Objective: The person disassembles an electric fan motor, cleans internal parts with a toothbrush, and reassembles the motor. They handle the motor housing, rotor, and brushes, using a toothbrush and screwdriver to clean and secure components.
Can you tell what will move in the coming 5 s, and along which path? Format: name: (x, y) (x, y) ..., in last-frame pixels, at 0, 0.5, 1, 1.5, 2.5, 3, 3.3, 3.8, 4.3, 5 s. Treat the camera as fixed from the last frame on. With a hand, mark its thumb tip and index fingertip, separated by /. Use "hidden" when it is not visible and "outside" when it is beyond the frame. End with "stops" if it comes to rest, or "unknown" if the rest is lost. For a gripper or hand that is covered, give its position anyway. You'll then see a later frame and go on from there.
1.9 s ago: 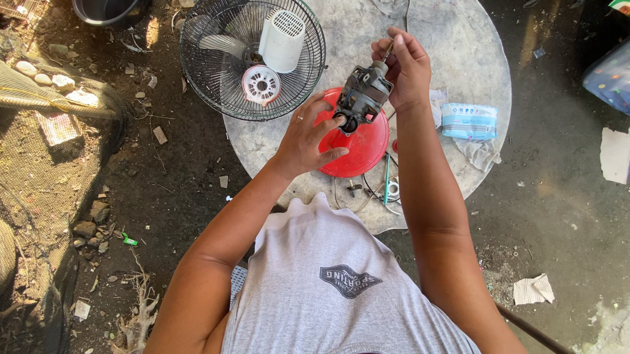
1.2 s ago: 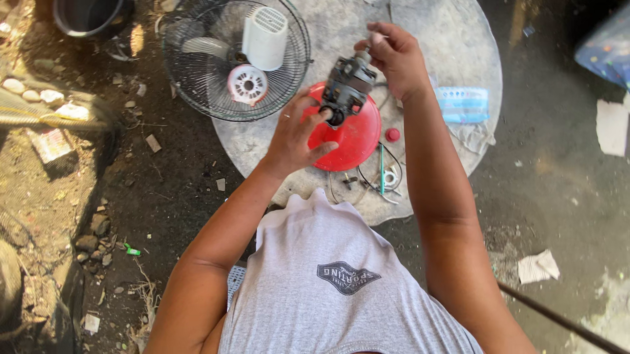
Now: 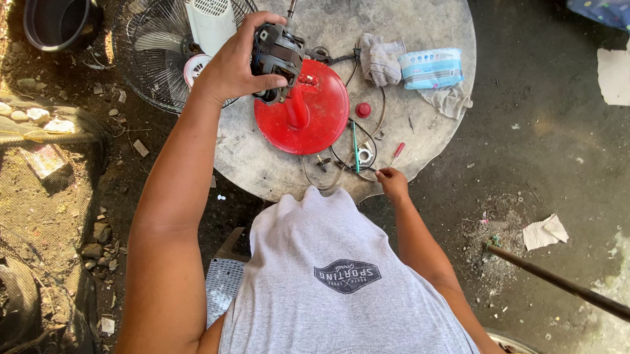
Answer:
grey metal fan motor with shaft: (278, 59) (272, 70) (266, 83) (266, 80) (291, 74) stops
dark gearbox cover with gear shaft and cream pin: (323, 163) (323, 163) (323, 163) (323, 163) (323, 163) (323, 163) (323, 163) (337, 177) (333, 148) (340, 125)
left hand: (285, 88)/(275, 23) (285, 95)/(295, 32) (289, 76)/(304, 51) (286, 64)/(293, 50) (230, 75)/(219, 50) (255, 132)/(252, 126) (286, 148)/(284, 140) (280, 146)/(278, 136) (325, 139)/(341, 142) (345, 141)/(353, 109)
right hand: (374, 169)/(377, 170) (334, 140)/(348, 113) (310, 118)/(319, 93) (320, 110)/(324, 88) (352, 141)/(349, 136) (365, 165)/(369, 163) (349, 167)/(354, 161) (329, 175)/(339, 160) (330, 155)/(347, 133) (357, 161)/(360, 154)

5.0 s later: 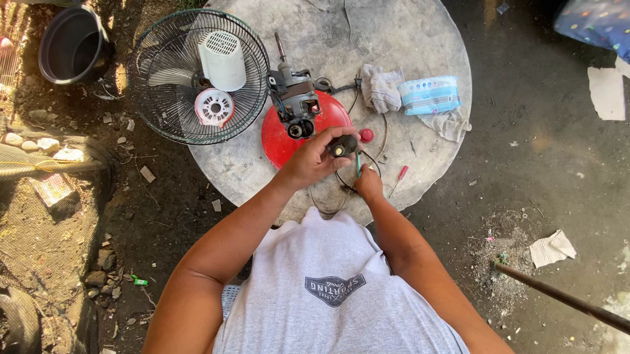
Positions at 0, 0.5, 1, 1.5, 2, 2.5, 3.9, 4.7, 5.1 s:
dark gearbox cover with gear shaft and cream pin: (343, 147) (342, 143) (358, 151) (362, 151) (367, 148) (363, 149) (330, 137) (332, 149) (331, 151)
teal toothbrush: (358, 162) (369, 159) (387, 147) (388, 142) (405, 134) (401, 137) (357, 155) (377, 143) (360, 157)
left hand: (349, 161)/(354, 131) (350, 156)/(346, 128) (351, 153)/(360, 114) (360, 163)/(363, 111) (357, 169)/(362, 130) (356, 163)/(363, 136) (320, 149)/(330, 127) (317, 152)/(342, 143) (316, 153)/(340, 154)
right hand: (360, 177)/(362, 170) (363, 168)/(369, 164) (365, 170)/(374, 137) (361, 171)/(366, 141) (361, 170)/(378, 143) (357, 172)/(373, 144) (374, 160)/(384, 155) (386, 146)/(400, 140) (375, 161)/(386, 152)

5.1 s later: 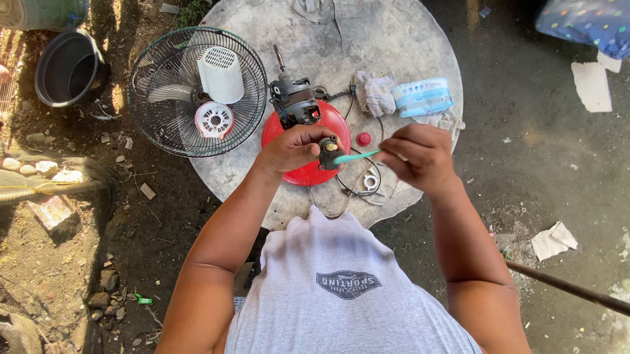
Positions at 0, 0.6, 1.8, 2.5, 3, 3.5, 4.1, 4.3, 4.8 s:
dark gearbox cover with gear shaft and cream pin: (330, 152) (328, 136) (332, 128) (341, 123) (356, 127) (337, 120) (353, 138) (357, 143) (362, 147)
teal toothbrush: (358, 156) (359, 150) (358, 131) (351, 136) (350, 128) (355, 136) (373, 129) (371, 133) (362, 146)
left hand: (315, 152)/(338, 152) (315, 142)/(330, 130) (326, 140)/(333, 114) (347, 137)/(346, 115) (356, 137)/(354, 113) (334, 136)/(337, 107) (351, 150)/(354, 122) (355, 155)/(360, 128) (358, 152)/(366, 135)
right hand: (373, 155)/(382, 146) (373, 149)/(382, 144) (373, 139)/(379, 136) (364, 142)/(370, 139) (367, 137)/(373, 136) (371, 141)/(377, 138) (389, 128)/(396, 122) (389, 130)/(396, 124) (383, 141)/(392, 133)

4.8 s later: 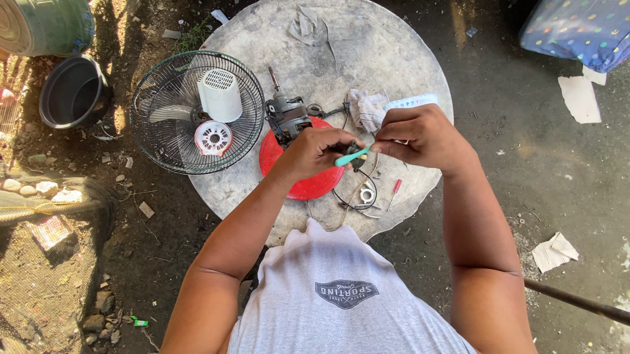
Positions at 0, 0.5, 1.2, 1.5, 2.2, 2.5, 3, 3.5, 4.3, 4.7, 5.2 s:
dark gearbox cover with gear shaft and cream pin: (356, 156) (349, 152) (348, 144) (348, 143) (353, 145) (357, 147) (360, 149) (359, 147) (344, 142) (309, 154) (278, 175)
teal toothbrush: (355, 154) (368, 134) (358, 175) stops
left hand: (353, 161)/(360, 145) (348, 160)/(350, 136) (354, 158)/(351, 131) (355, 157)/(352, 131) (363, 158)/(355, 131) (365, 161)/(360, 135) (371, 161)/(364, 137) (372, 158)/(363, 137) (349, 154)/(346, 134) (310, 162)/(306, 148) (283, 183)/(274, 170)
right hand: (377, 151)/(385, 143) (383, 133)/(390, 130) (363, 161)/(368, 154) (372, 150)/(374, 136) (371, 142)/(373, 137) (376, 141)/(376, 134) (371, 154)/(371, 143) (370, 152)/(372, 143) (354, 149)/(356, 139) (317, 162)/(318, 153) (289, 179)/(287, 171)

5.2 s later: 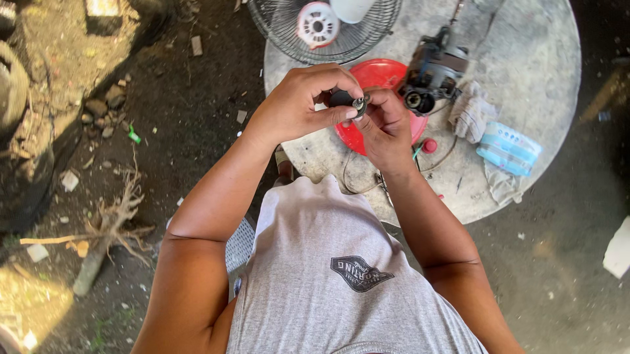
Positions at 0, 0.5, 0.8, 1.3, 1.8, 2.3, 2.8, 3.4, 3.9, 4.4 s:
dark gearbox cover with gear shaft and cream pin: (351, 102) (330, 111) (332, 111) (346, 101) (362, 95) (415, 96) (463, 126) (459, 134) (452, 126) (449, 124)
left hand: (353, 115)/(356, 96) (334, 123)/(333, 105) (336, 121)/(336, 103) (349, 113)/(349, 93) (363, 108)/(364, 87) (409, 109)/(422, 78) (453, 135)/(472, 114) (450, 140)/(470, 121) (441, 129)/(458, 104) (435, 130)/(453, 101)
right hand: (354, 114)/(359, 104) (338, 120)/(339, 109) (341, 117)/(341, 105) (353, 106)/(360, 95) (369, 102)/(376, 91) (418, 100)/(432, 94) (459, 128)/(475, 125) (465, 130)/(475, 129) (465, 131)/(467, 129) (484, 128)/(468, 135)

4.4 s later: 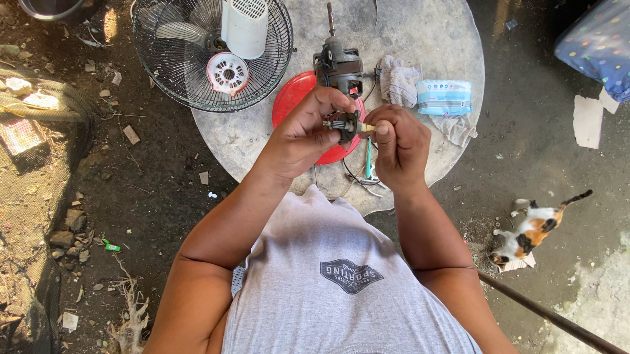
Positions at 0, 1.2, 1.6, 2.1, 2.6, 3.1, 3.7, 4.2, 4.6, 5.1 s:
dark gearbox cover with gear shaft and cream pin: (349, 126) (349, 130) (347, 136) (347, 134) (350, 105) (339, 102) (331, 102) (336, 107) stops
left hand: (340, 137)/(342, 105) (350, 149)/(347, 108) (354, 157)/(352, 118) (353, 155)/(350, 116) (344, 113)/(330, 98) (324, 99)/(323, 82) (323, 106)/(325, 88) (329, 120)/(330, 99) (332, 122)/(333, 100) (337, 124)/(332, 101)
right hand: (378, 117)/(373, 126) (375, 123)/(375, 133) (376, 120)/(369, 127) (377, 122)/(370, 129) (365, 93)/(374, 101) (347, 87)/(361, 87) (331, 108)/(346, 100) (347, 114)/(349, 95) (350, 124)/(351, 98) (350, 122)/(353, 100)

